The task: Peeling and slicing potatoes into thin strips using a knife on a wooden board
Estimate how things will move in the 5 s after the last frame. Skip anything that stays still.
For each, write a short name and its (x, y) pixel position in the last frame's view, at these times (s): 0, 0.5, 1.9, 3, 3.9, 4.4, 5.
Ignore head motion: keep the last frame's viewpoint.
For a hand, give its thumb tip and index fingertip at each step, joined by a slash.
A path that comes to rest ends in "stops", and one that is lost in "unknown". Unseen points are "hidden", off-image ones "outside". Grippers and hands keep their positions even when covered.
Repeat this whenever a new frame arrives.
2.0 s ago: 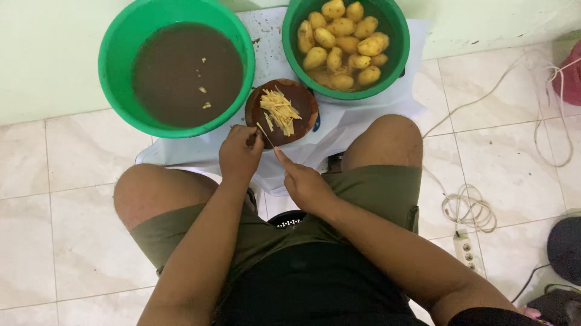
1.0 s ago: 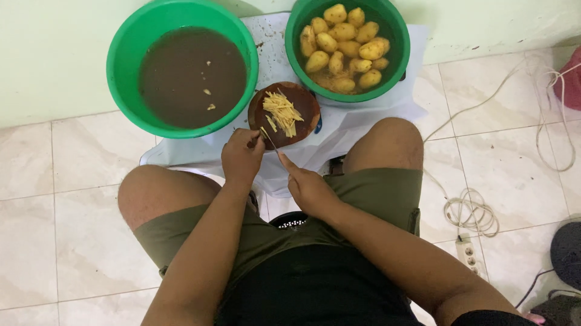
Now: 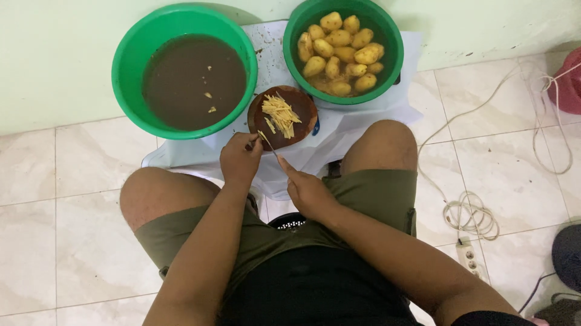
knife with wooden handle: (276, 155) (273, 153) (275, 155) (304, 142) (325, 134) (333, 131) (328, 142)
thin potato slice: (262, 137) (261, 135) (264, 139) hidden (290, 139) stops
left hand: (257, 139)/(256, 138) (256, 140)/(257, 139) (259, 142)/(256, 139) (284, 143)/(296, 131) (281, 143)/(284, 134) (280, 149)/(269, 126) (277, 154)/(273, 146)
right hand: (292, 182)/(279, 157) (288, 180)/(276, 156) (292, 183)/(277, 157) (316, 166)/(305, 144) (333, 166)/(330, 139) (336, 160)/(336, 134) (336, 164)/(331, 141)

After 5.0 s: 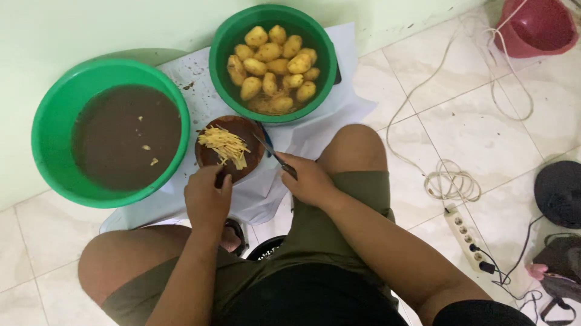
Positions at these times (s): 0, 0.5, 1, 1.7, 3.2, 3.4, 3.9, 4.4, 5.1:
knife with wooden handle: (273, 154) (268, 152) (262, 142) (244, 142) (265, 142) (251, 132) (255, 135) (275, 120) (263, 128)
round wooden cutting board: (230, 149) (230, 149) (230, 149) (230, 149) (233, 151) (233, 149) (224, 155) (233, 148) (236, 116)
pile of thin potato strips: (224, 145) (224, 145) (224, 145) (224, 145) (227, 145) (229, 142) (219, 148) (230, 139) (236, 98)
left hand: (229, 177)/(222, 170) (234, 180)/(230, 167) (240, 178)/(234, 152) (234, 183)/(225, 164) (204, 162)/(197, 167) (205, 156)/(198, 166) (199, 150)/(192, 163) (214, 151)/(214, 152) (224, 110)/(218, 118)
right hand: (285, 174)/(276, 152) (279, 169)/(270, 152) (272, 162)/(266, 138) (262, 163)/(248, 141) (265, 157)/(265, 135) (256, 154)/(251, 137) (262, 158)/(254, 145) (283, 146)/(276, 130) (287, 136)/(283, 142)

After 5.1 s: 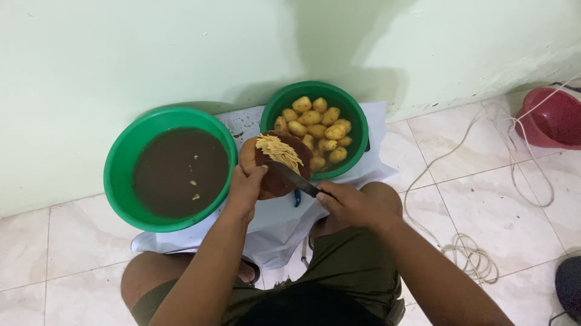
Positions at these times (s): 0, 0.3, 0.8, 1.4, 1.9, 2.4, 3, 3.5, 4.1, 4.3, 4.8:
knife with wooden handle: (300, 182) (305, 169) (317, 165) (325, 166) (323, 173) (324, 171) (302, 173) (303, 175) (311, 152) (291, 163) (316, 152)
pile of thin potato strips: (280, 151) (282, 146) (292, 143) (291, 143) (288, 144) (289, 144) (285, 142) (284, 141) (299, 151) stops
left hand: (268, 161)/(260, 165) (272, 162)/(265, 165) (268, 165)/(260, 167) (269, 165)/(259, 168) (267, 164)/(259, 168) (267, 165)/(259, 170) (269, 166)/(258, 170) (270, 165)/(261, 170) (268, 167)/(260, 170) (269, 166)/(259, 168) (263, 178)/(253, 179)
right hand: (320, 193)/(315, 197) (327, 180)/(323, 185) (333, 177)/(330, 182) (340, 175)/(339, 181) (344, 186)/(337, 187) (340, 181)/(338, 188) (316, 176)/(309, 178) (311, 185)/(307, 175) (322, 164)/(321, 157) (306, 177)/(304, 168) (328, 164)/(327, 161)

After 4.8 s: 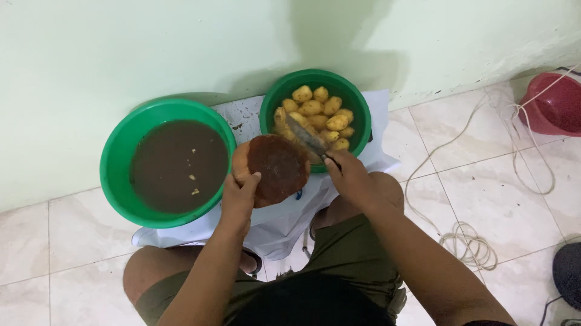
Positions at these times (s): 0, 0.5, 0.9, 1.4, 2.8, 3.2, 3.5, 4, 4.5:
knife with wooden handle: (314, 145) (297, 199) (274, 190) (265, 195) stops
round wooden cutting board: (271, 169) (257, 226) (253, 193) stops
pile of thin potato strips: (304, 142) (304, 142) (304, 142) (304, 142) (304, 142) (283, 154) (285, 153) stops
left hand: (260, 173)/(251, 174) (240, 241)/(236, 233) (236, 207)/(217, 197) (254, 225)/(246, 201) (221, 261)/(219, 247) (225, 260)/(223, 245) stops
right hand: (327, 157)/(326, 153) (315, 218)/(314, 208) (281, 214)/(282, 198) (277, 185)/(280, 176) (303, 152)/(308, 150) (299, 157)/(295, 148) (291, 163)/(291, 150) (307, 137)/(303, 134) (284, 152)/(284, 134)

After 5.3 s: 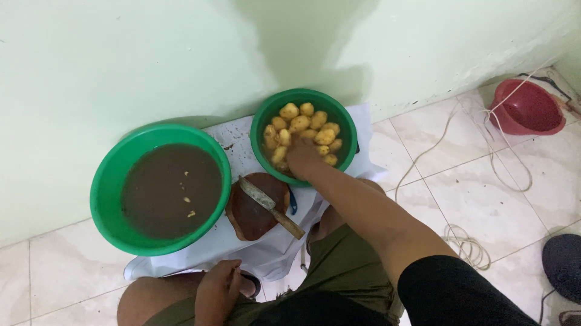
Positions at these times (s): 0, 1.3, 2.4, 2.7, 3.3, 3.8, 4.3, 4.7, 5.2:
small peeled potato: (322, 149) (322, 149) (322, 149) (322, 149) (322, 149) (301, 134) (305, 142) (304, 146) (253, 205)
left hand: (237, 276)/(237, 264) (238, 276)/(237, 266) (236, 275)/(236, 263) (235, 275)/(235, 264) (236, 276)/(236, 265) (236, 275)/(235, 266) (238, 276)/(238, 265) (237, 273)/(238, 264) (236, 258)/(231, 241)
right hand: (293, 161)/(294, 154) (305, 175)/(312, 172) (302, 170)/(303, 168) (298, 171)/(291, 155) (296, 175)/(292, 162) (307, 132)/(302, 122) (308, 153)/(307, 131) (303, 157)/(308, 136) (257, 216)/(253, 193)

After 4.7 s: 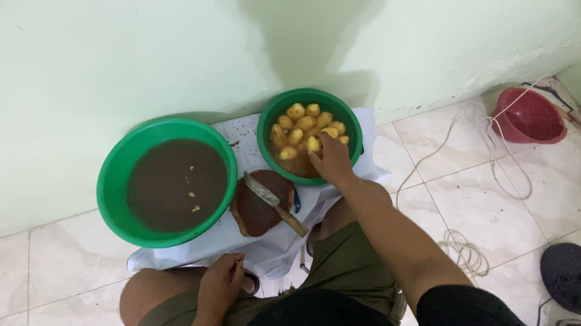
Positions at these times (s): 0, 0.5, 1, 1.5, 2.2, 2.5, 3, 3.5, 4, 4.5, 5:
knife with wooden handle: (275, 205) (275, 205) (272, 202) (273, 194) (322, 194) (337, 214) (354, 188) (344, 163) (316, 171) (273, 216) (272, 220)
small peeled potato: (313, 145) (261, 200) (258, 206) (257, 204) (257, 203) (257, 203) (259, 204) (259, 204) (260, 197) stops
left hand: (241, 267)/(241, 258) (241, 252)/(236, 235) (263, 217)/(249, 203) (262, 216)/(248, 200) (259, 217)/(247, 200) (260, 218)/(248, 200) (260, 219)/(248, 201) (262, 217)/(249, 200) (261, 207)/(251, 192) stops
right hand: (312, 155)/(317, 135) (264, 211)/(261, 188) (274, 218)/(278, 196) (285, 207)/(286, 200) (330, 195)/(319, 201) (351, 215)/(341, 231) (355, 195)/(356, 183) (353, 160)/(358, 156) (335, 186)/(327, 160) (296, 240)/(280, 217) (294, 245)/(279, 221)

